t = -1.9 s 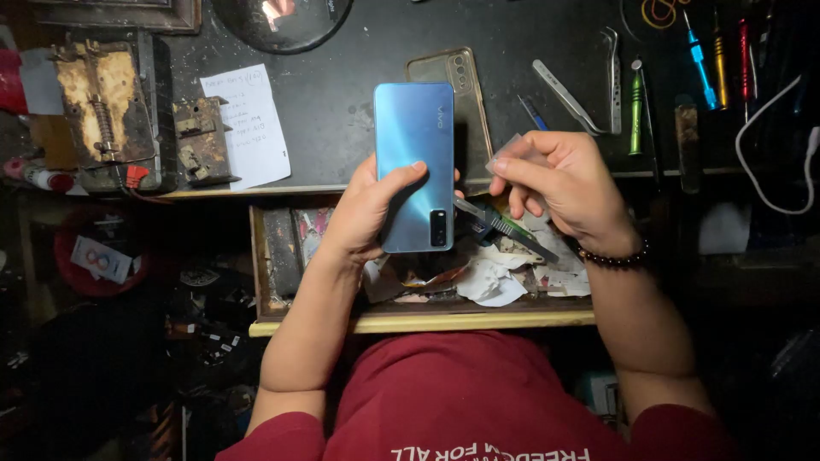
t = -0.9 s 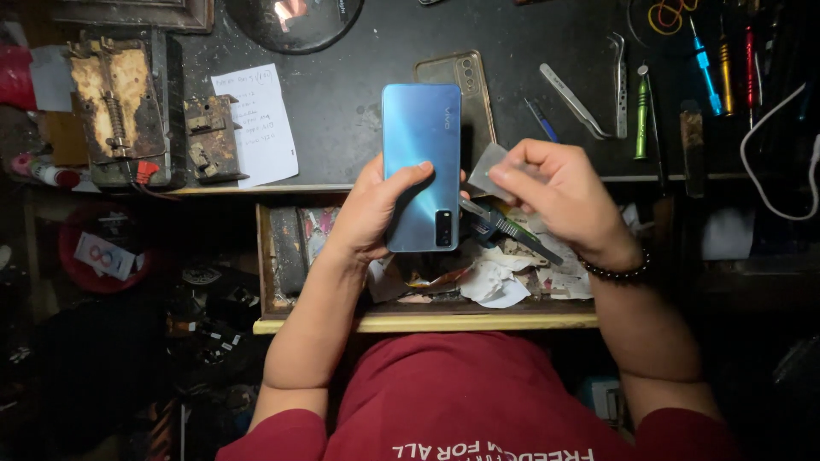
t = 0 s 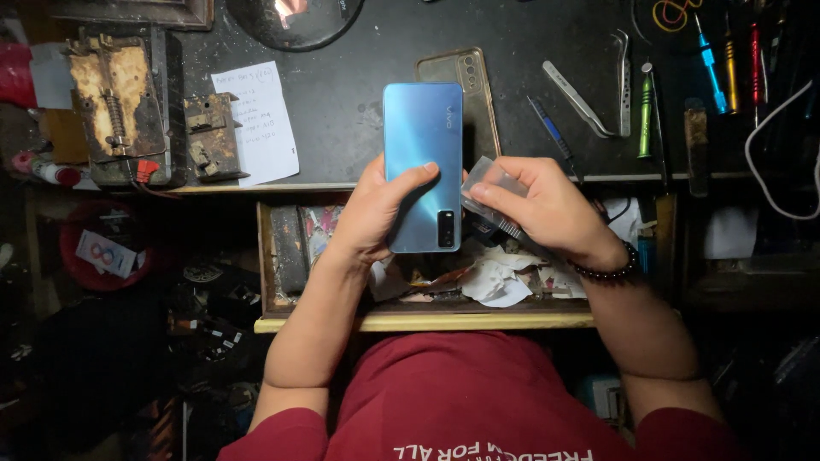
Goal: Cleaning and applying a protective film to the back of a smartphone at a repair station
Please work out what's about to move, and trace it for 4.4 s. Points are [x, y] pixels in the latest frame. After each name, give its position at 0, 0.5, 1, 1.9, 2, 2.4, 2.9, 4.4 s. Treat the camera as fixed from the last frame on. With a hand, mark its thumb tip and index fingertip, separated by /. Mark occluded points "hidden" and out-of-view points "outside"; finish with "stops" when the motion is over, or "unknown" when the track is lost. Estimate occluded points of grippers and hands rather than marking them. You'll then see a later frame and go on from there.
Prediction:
blue Vivo smartphone: [424, 168] [423, 168] [412, 158] [402, 154] [391, 149] [405, 154] [405, 154] [425, 141]
thin translucent plastic sheet: [488, 183] [490, 181] [485, 168] [485, 154] [474, 146] [490, 158] stops
metal scalpel: [505, 224] [506, 225] [494, 208] [510, 232] [523, 232] [595, 149] [583, 144] hidden
left hand: [449, 162]/[434, 163] [453, 165]/[436, 163] [443, 154]/[428, 152] [422, 155]/[420, 147] [410, 149]/[409, 137] [424, 155]/[436, 141] [432, 148]/[422, 147] [450, 131]/[434, 137]
right hand: [470, 191]/[476, 203] [471, 188]/[479, 200] [491, 217]/[476, 197] [537, 253]/[507, 229] [552, 257]/[526, 234] [606, 165]/[602, 155] [597, 156]/[591, 149] [483, 157]/[487, 173]

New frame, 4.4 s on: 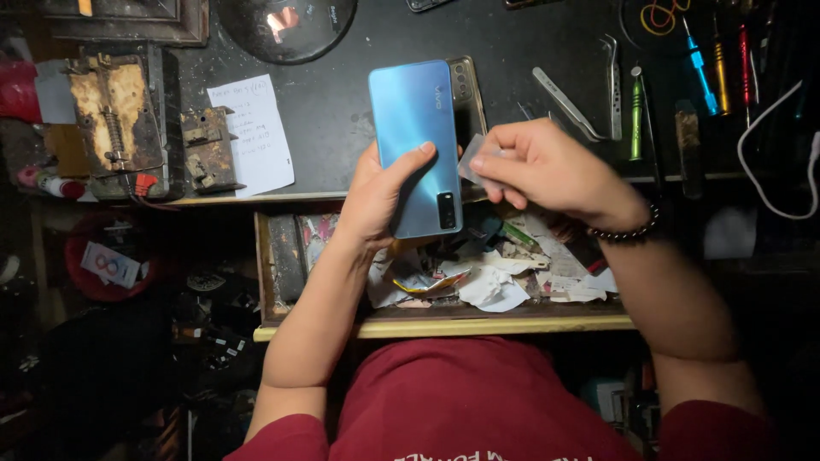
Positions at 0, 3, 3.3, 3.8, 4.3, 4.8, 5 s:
thin translucent plastic sheet: [482, 161] [488, 178] [483, 178] [473, 167] stops
small plastic dropper bottle: hidden hidden hidden [487, 208] [487, 214] [487, 217] [509, 196]
left hand: [439, 140]/[425, 146] [437, 134]/[430, 143] [434, 133]/[423, 143] [415, 142]/[432, 137] [383, 122]/[438, 137] stops

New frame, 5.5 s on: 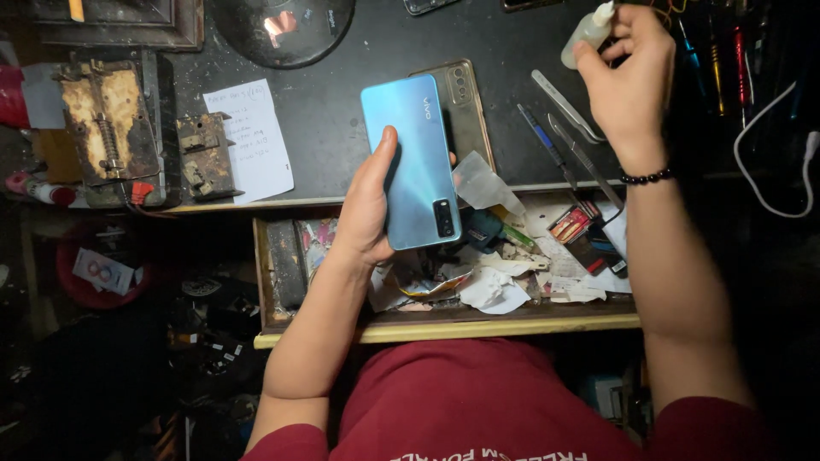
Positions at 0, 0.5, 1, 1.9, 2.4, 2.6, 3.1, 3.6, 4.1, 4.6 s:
blue Vivo smartphone: [411, 161] [411, 163] [415, 165] [422, 175] stops
thin translucent plastic sheet: [482, 183] [482, 183] [477, 184] [476, 207] [477, 213] [475, 205] [479, 194] [480, 183] [480, 189] [478, 192]
left hand: [390, 132]/[437, 139] [399, 135]/[435, 140] [437, 142]/[427, 155] [453, 152]/[442, 167] [460, 155]/[448, 169] [450, 152]/[439, 169] [452, 159]/[442, 169] [449, 161]/[441, 172] [434, 150]/[433, 151] [430, 170]/[385, 91]
right hand: [580, 45]/[602, 15] [576, 62]/[605, 17] [466, 184]/[462, 203] [457, 207]/[463, 225] [461, 213]/[466, 231] [465, 195]/[468, 222] [466, 186]/[468, 215] [468, 176]/[468, 205] [469, 187]/[472, 213] [469, 187]/[483, 212]

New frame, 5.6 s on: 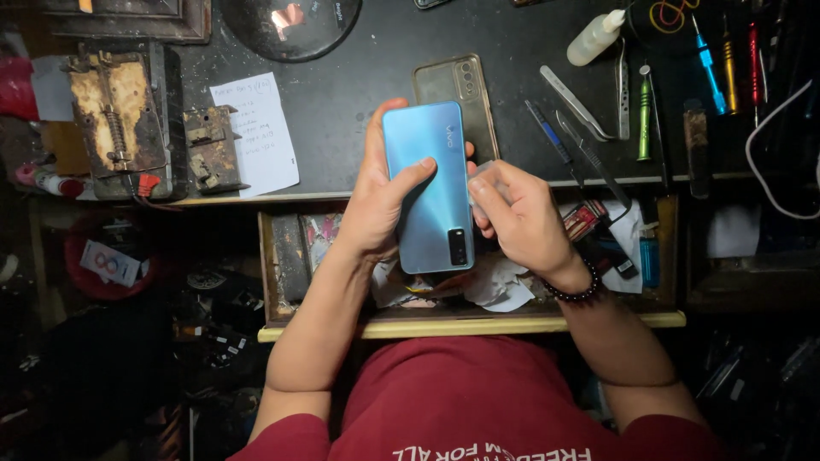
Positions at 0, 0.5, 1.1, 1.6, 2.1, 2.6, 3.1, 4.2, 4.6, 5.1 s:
blue Vivo smartphone: [428, 187] [427, 187] [430, 190] [431, 193] [434, 198] [438, 203] [440, 205] [427, 199] [433, 203] [436, 204]
thin translucent plastic sheet: [483, 183] [482, 178] [484, 169] [486, 162] [487, 160] [494, 155] [497, 151] [493, 144] [493, 147] [497, 141]
small plastic dropper bottle: [593, 40] [593, 40] [593, 40] [593, 40] [593, 40] [593, 40] [593, 40] [624, 37] [536, 178] [522, 190]
left hand: [435, 163]/[404, 100] [437, 164]/[405, 99] [444, 163]/[414, 99] [432, 165]/[406, 108] [436, 168]/[412, 113] [447, 173]/[424, 113] [462, 179]/[441, 111] [431, 169]/[412, 116] [434, 166]/[421, 119] [433, 160]/[425, 121]
right hand: [473, 182]/[471, 207] [474, 176]/[471, 202] [478, 168]/[476, 195] [478, 160]/[475, 187] [479, 161]/[478, 188] [487, 153]/[484, 181] [490, 149]/[487, 177] [601, 46]/[630, 14] [517, 195]/[531, 124] [504, 200]/[506, 167]

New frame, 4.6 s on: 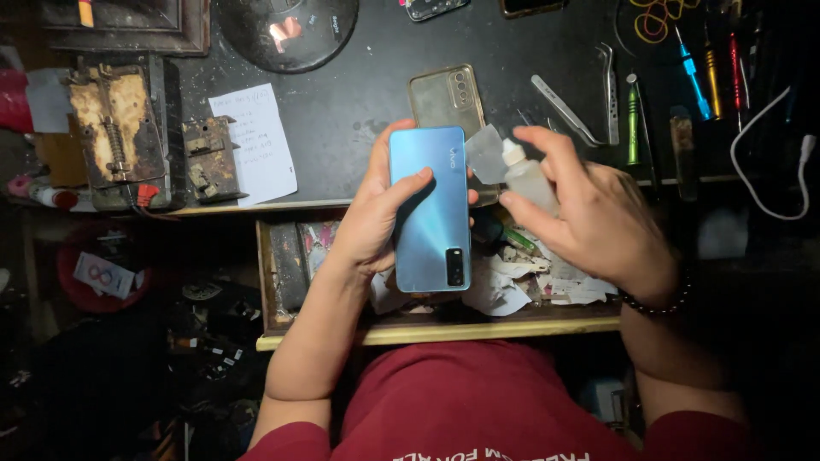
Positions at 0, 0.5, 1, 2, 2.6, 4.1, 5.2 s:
blue Vivo smartphone: [429, 209] [433, 210] [433, 211] [433, 212] [433, 213] [440, 212] [445, 214]
thin translucent plastic sheet: [487, 154] [491, 148] [491, 150] [500, 163] [501, 164] [490, 161] [493, 159]
small plastic dropper bottle: [529, 183] [516, 195] [514, 195] [582, 42] stops
left hand: [430, 173]/[417, 128] [429, 167]/[420, 130] [428, 167]/[420, 132] [424, 163]/[421, 134] [427, 165]/[424, 132] [445, 170]/[433, 124] [444, 173]/[430, 126]
right hand: [511, 200]/[523, 131] [499, 205]/[500, 173] [498, 204]/[497, 173] [575, 50]/[599, 24] [608, 57]/[626, 29] [492, 148]/[489, 175] [485, 156]/[485, 196]

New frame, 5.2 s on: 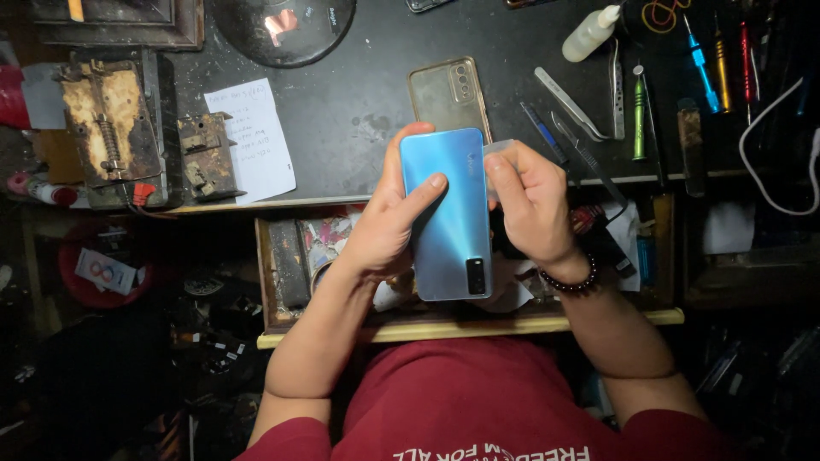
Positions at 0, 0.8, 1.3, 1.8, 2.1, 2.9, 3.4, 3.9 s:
left hand: [445, 172]/[432, 123] [444, 175]/[431, 130] [451, 176]/[434, 127] [455, 175]/[440, 127] [462, 179]/[449, 124] [458, 178]/[445, 125] [458, 178]/[442, 126] [460, 187]/[447, 130]
right hand: [488, 154]/[488, 194] [494, 152]/[493, 196] [494, 151]/[492, 191] [498, 139]/[499, 178] [496, 145]/[502, 182] [493, 140]/[498, 177] [498, 131]/[498, 172] [486, 143]/[505, 177]

